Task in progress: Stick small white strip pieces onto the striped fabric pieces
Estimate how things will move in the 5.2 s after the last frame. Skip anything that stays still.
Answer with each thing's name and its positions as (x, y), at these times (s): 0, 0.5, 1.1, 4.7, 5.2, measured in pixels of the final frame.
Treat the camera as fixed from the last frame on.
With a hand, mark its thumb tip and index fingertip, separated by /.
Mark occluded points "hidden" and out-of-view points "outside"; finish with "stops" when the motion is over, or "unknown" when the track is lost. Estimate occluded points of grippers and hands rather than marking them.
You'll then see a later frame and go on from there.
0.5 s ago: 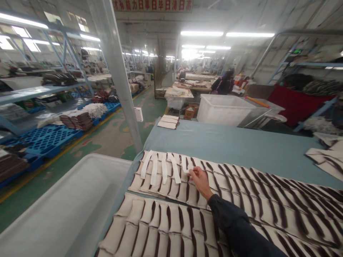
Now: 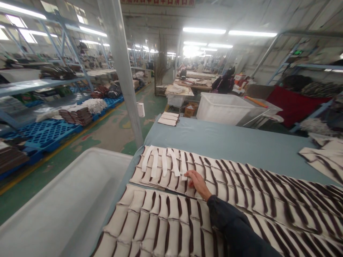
small white strip: hidden hidden hidden (195, 163) (193, 174)
right hand: (190, 172)/(188, 175) (187, 198)/(186, 198) outside (202, 167)/(200, 167) (198, 186)/(198, 186)

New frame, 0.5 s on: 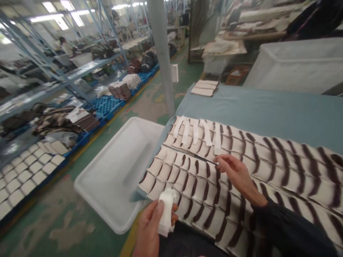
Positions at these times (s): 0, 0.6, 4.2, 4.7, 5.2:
bundle of white strips: (166, 211) (161, 235) hidden hidden hidden
small white strip: hidden hidden (232, 132) (226, 144) (227, 149)
left hand: (163, 202)/(168, 204) (159, 220)/(166, 216) unknown
right hand: (217, 160)/(215, 161) (167, 232)/(160, 223) (241, 136)/(238, 137) (230, 154)/(230, 155) (239, 170)/(237, 167)

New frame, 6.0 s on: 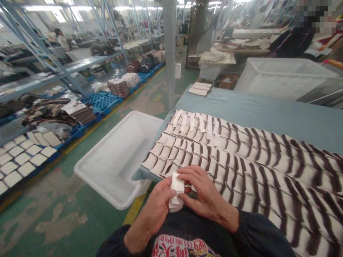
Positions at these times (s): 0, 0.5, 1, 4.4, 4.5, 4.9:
bundle of white strips: (176, 192) (179, 189) (179, 184) hidden (185, 184) (179, 181)
small white strip: hidden hidden (188, 174) (227, 136) stops
left hand: (180, 189)/(184, 178) (185, 189)/(188, 179) (184, 180)/(187, 179) unknown
right hand: (180, 192)/(177, 181) (186, 187)/(181, 182) (188, 176)/(185, 175) (240, 130)/(238, 134) (233, 133)/(233, 135) (185, 181)/(181, 174)

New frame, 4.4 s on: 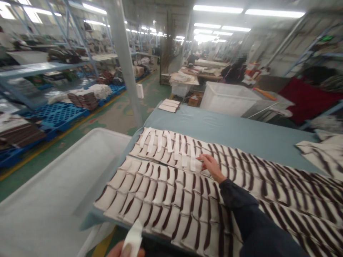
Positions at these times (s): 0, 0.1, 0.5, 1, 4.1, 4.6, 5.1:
bundle of white strips: hidden (134, 249) (118, 253) outside hidden hidden (178, 255)
small white strip: hidden hidden hidden hidden (209, 145) (205, 153) (206, 156)
right hand: (203, 154)/(202, 157) (195, 159)/(196, 160) (126, 252)/(119, 245) outside/(108, 255) (217, 143)/(215, 146) (211, 156)/(208, 159) (215, 176)/(212, 176)

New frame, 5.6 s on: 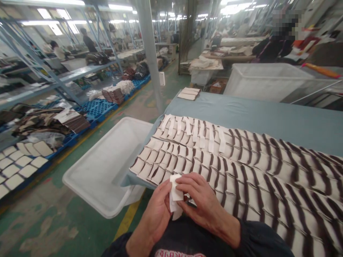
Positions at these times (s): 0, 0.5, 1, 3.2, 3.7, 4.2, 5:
bundle of white strips: (175, 196) (168, 192) (165, 189) hidden hidden hidden (189, 185)
small white strip: hidden hidden (172, 179) (241, 121) (231, 136) (232, 141) (232, 141)
left hand: (174, 182)/(177, 179) (167, 198)/(175, 179) (169, 184)/(175, 178) unknown
right hand: (181, 197)/(176, 191) (175, 197)/(169, 191) (173, 183)/(171, 186) (250, 115)/(247, 118) (241, 141)/(238, 143) (246, 149)/(242, 149) (197, 191)/(190, 185)

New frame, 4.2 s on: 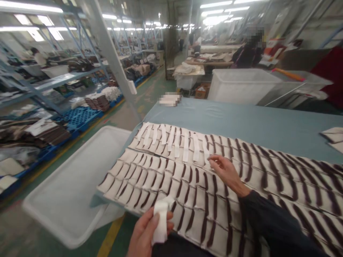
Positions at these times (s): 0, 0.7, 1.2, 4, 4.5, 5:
bundle of white strips: hidden (131, 220) (128, 227) hidden hidden (162, 217)
small white strip: hidden hidden (142, 206) (222, 137) (216, 147) (217, 154)
right hand: (208, 163)/(207, 162) (142, 226)/(132, 220) (142, 209)/(144, 214) (228, 135)/(228, 136) (219, 159)/(218, 158) (219, 173)/(218, 170)

